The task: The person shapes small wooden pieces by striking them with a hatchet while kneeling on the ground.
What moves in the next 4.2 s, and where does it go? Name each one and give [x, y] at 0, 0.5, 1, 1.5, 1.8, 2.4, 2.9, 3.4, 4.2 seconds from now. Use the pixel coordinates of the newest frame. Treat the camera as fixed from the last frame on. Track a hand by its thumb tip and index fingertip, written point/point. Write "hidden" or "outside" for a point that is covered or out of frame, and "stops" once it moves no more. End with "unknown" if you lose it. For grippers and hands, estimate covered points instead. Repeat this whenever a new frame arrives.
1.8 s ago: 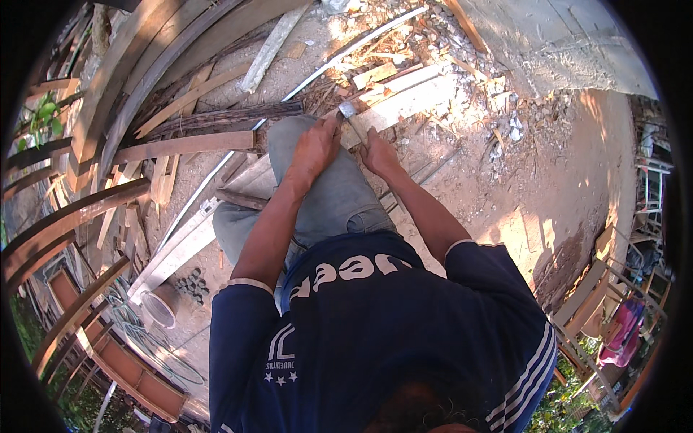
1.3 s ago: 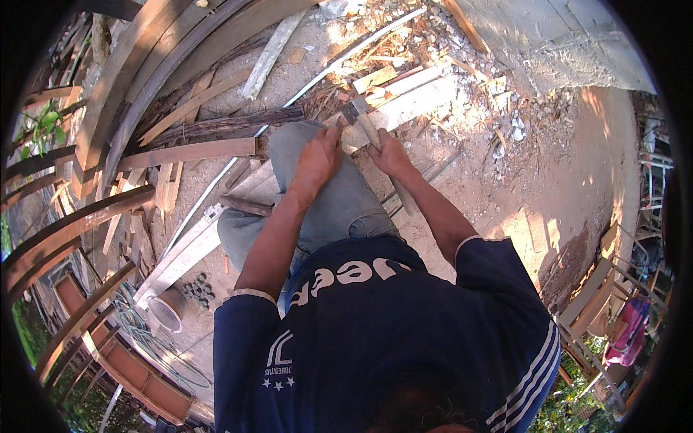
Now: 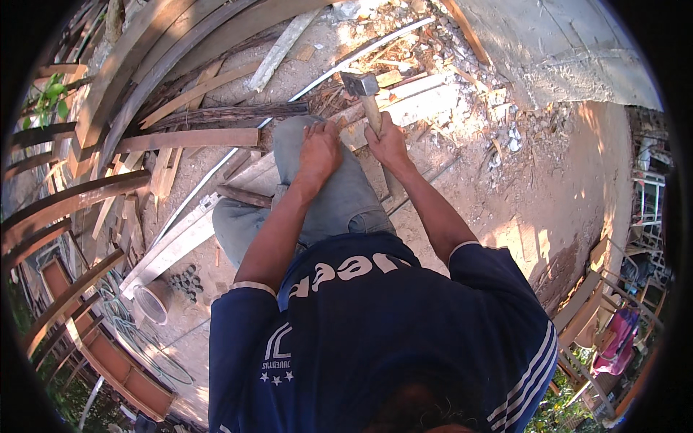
hatchet with wooden handle: [375, 119] [371, 131] [378, 132] [380, 133] [365, 132] [358, 152] [346, 184] [380, 132] [373, 140]
small reddish wooden stick: [342, 117] [340, 120] [298, 127] [244, 178] [254, 193] [273, 187] [302, 140] [329, 106] [337, 117]
left hand: [337, 137]/[333, 130] [334, 139]/[333, 130] [256, 149]/[268, 138] [230, 183]/[240, 166] [229, 191]/[242, 181] [246, 201]/[248, 193] [287, 156]/[282, 149] [331, 111]/[326, 106] [336, 123]/[333, 121]
right hand: [367, 131]/[378, 124] [365, 140]/[376, 133] [371, 143]/[382, 136] [374, 142]/[388, 132] [357, 144]/[362, 128] [270, 176]/[266, 159] [336, 129]/[334, 108] [377, 141]/[387, 137] [364, 133]/[375, 122]

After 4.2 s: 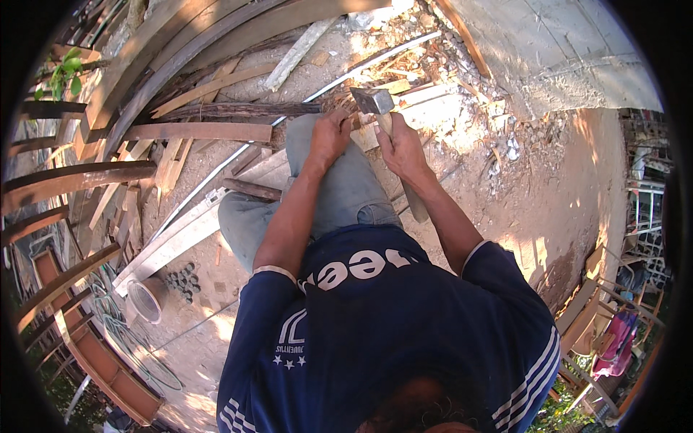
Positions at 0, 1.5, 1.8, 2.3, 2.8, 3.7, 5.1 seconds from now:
hatchet with wooden handle: [390, 132] [382, 136] [382, 134] [377, 140] [375, 134] [386, 155] hidden
small reddish wooden stick: [351, 116] [350, 118] [351, 120] [349, 124] [344, 106] [338, 117] [325, 145]
left hand: [349, 121]/[347, 120] [349, 121]/[348, 115] [348, 120]/[348, 116] [346, 119]/[345, 117] [344, 115]/[344, 114] [322, 115]/[322, 118] [292, 181]/[276, 168]
right hand: [379, 129]/[388, 119] [373, 132]/[382, 125] [371, 130]/[382, 125] [365, 132]/[377, 126] [365, 128]/[378, 120] [371, 142]/[380, 141] [340, 136]/[337, 133]

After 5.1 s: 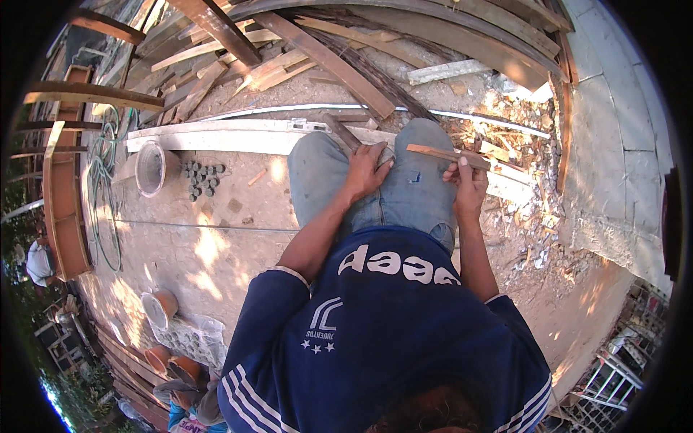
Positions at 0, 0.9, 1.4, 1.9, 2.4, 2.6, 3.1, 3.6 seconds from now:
small reddish wooden stick: [446, 156] [420, 113] [399, 90] [389, 74] [392, 71] [392, 70] [384, 64] [389, 65]
dark metal hammer head: [383, 158] [372, 122] [372, 109] [367, 91] [373, 90] [373, 90] [373, 94] [386, 89]
left hand: [389, 163]/[383, 142] [364, 97]/[363, 99] [367, 86]/[368, 89] [366, 77]/[367, 84] [371, 75]/[371, 83] [372, 75]/[372, 83] [367, 77]/[359, 69] [394, 89]/[386, 71]
right hand: [464, 158]/[461, 154] [426, 119]/[427, 106] [407, 92]/[408, 85] [396, 73]/[398, 68] [398, 67]/[401, 62] [396, 65]/[400, 62] [383, 62]/[396, 60] [383, 60]/[393, 50]

